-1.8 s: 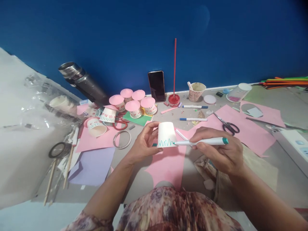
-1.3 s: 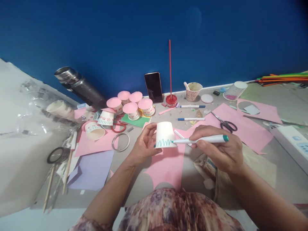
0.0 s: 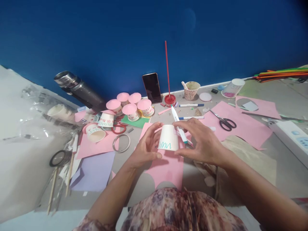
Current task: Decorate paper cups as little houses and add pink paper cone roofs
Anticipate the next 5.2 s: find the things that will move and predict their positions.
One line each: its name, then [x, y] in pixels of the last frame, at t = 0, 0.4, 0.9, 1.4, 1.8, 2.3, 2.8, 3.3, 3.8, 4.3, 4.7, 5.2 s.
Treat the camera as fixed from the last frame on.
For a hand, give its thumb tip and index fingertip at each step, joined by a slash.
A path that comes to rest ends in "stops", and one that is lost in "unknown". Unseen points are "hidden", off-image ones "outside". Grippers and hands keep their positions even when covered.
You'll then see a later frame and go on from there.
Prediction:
white paper cup with drawn grass and windows: [168, 137] [166, 138] [165, 137] [164, 136] [164, 136] [165, 136] [165, 137] [164, 136] [158, 132] [158, 137] stops
white marker with green tip: [179, 124] [190, 131] [188, 145] [192, 142] [193, 138] [197, 137] [197, 139] [205, 119] [185, 119] [186, 117] [178, 126] [170, 150]
green marker cap: [154, 146] [154, 146] [154, 146] [154, 146] [154, 146] [154, 146] [154, 146] [154, 146] [154, 146] [154, 146] [153, 148] [150, 154]
left hand: [164, 158]/[162, 125] [163, 152]/[161, 126] [163, 153]/[161, 127] [164, 153]/[160, 128] [163, 152]/[159, 128] [164, 152]/[158, 128] [165, 153]/[159, 128] [160, 150]/[158, 126] [160, 139]/[160, 125] [144, 133]/[143, 129] [151, 149]/[152, 150] [151, 154]/[150, 153]
right hand: [174, 151]/[171, 127] [181, 142]/[178, 130] [182, 148]/[177, 147] [186, 144]/[181, 144] [189, 142]/[183, 141] [192, 139]/[186, 140] [192, 139]/[186, 140] [203, 118]/[197, 117] [182, 126]/[179, 119] [186, 119]/[185, 114] [182, 128]/[178, 128] [173, 148]/[168, 150]

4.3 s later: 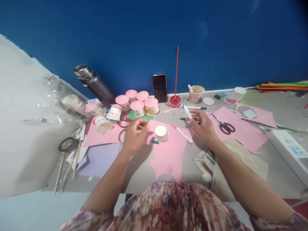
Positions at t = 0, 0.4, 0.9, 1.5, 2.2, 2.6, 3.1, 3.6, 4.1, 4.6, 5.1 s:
white paper cup with drawn grass and windows: [161, 133] [161, 133] [161, 133] [161, 133] [163, 128] [158, 122] [162, 121] stops
white marker with green tip: [190, 116] [182, 124] [173, 145] [173, 137] [182, 123] [186, 125] stops
green marker cap: [155, 142] [155, 143] [154, 147] [160, 136] [176, 119] stops
long red paintbrush: [177, 73] [177, 73] [177, 73] [177, 73] [177, 73] [177, 73] [198, 81] [197, 83] [205, 80] [194, 86] [194, 86]
left hand: [150, 127]/[149, 124] [154, 143]/[155, 144] [155, 146]/[154, 146] [155, 142]/[156, 137] [156, 133]/[160, 119] [158, 125]/[152, 114] [161, 124]/[156, 114] [159, 120]/[153, 113] [160, 123]/[155, 113] stops
right hand: [190, 119]/[189, 114] [185, 126]/[182, 126] [177, 142]/[171, 144] [178, 136]/[172, 135] [190, 120]/[186, 118] [174, 73]/[180, 71] [184, 88]/[181, 94] [184, 89]/[183, 96] [188, 85]/[187, 93] [183, 90]/[184, 98] [183, 91]/[183, 98]

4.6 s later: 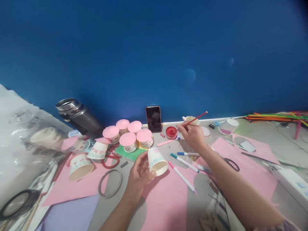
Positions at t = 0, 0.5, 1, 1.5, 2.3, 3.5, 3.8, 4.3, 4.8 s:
white paper cup with drawn grass and windows: [157, 161] [157, 161] [156, 160] [151, 157] [157, 163] [164, 177] [164, 179] [167, 173] [157, 168]
long red paintbrush: [191, 122] [191, 122] [203, 116] [199, 132] [218, 146] [184, 191] [188, 197] [197, 197] [233, 170]
left hand: [155, 168]/[150, 152] [157, 169]/[149, 152] [155, 168]/[148, 152] [153, 171]/[142, 151] [158, 179]/[148, 153] [164, 200]/[157, 163] [167, 208]/[156, 162] [170, 203]/[164, 156] [158, 186]/[150, 157]
right hand: [179, 124]/[181, 131] [179, 124]/[180, 130] [188, 114]/[189, 123] [195, 126]/[191, 131] [214, 139]/[205, 143] [176, 203]/[167, 155] [176, 202]/[167, 159] [181, 197]/[172, 151] [205, 151]/[190, 144]

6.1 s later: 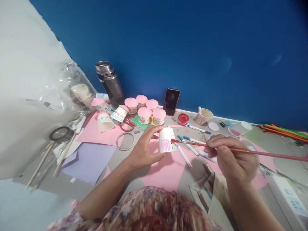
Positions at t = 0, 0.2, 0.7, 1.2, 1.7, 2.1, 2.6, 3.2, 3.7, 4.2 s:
long red paintbrush: [238, 150] [239, 150] [240, 150] [241, 150] [245, 151] [245, 154] [243, 159] [245, 157] [243, 154] [245, 153]
right hand: [217, 146]/[209, 146] [219, 146]/[211, 146] [220, 146]/[211, 146] [222, 148]/[213, 147] [230, 147]/[219, 146] [230, 150]/[221, 153] [219, 154]/[210, 155] [224, 152]/[215, 155] [222, 150]/[214, 154] [226, 148]/[218, 151]

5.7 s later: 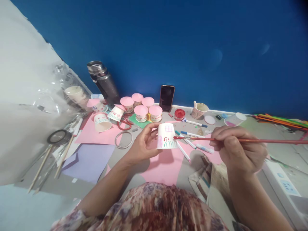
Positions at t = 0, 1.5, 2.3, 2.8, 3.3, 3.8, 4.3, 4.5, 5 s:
long red paintbrush: [239, 140] [239, 141] [242, 141] [241, 142] [243, 142] [243, 143] [245, 142] [244, 142] [249, 142]
left hand: [164, 150]/[161, 125] [165, 155]/[162, 127] stops
right hand: [227, 138]/[218, 139] [225, 137]/[216, 139] [231, 140]/[222, 140] [230, 140]/[219, 140] [231, 140]/[222, 140] [229, 140]/[219, 141] [233, 140]/[222, 140] [230, 140]/[220, 141] [234, 140]/[224, 140]

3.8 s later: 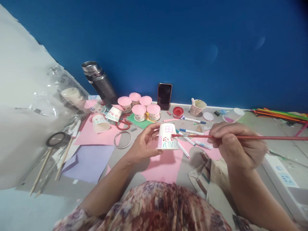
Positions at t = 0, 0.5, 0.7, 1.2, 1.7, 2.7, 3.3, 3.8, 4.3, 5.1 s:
long red paintbrush: [238, 137] [240, 136] [239, 137] [244, 136] [247, 139] [246, 138] [247, 137] [249, 136] [249, 136] [193, 143]
right hand: [225, 135]/[215, 136] [228, 135]/[218, 136] [225, 135]/[216, 136] [229, 135]/[219, 135] [229, 136]/[218, 138] [228, 136]/[218, 137] [228, 135]/[218, 137] [232, 134]/[220, 136] [233, 133]/[223, 134] [174, 153]/[176, 126]

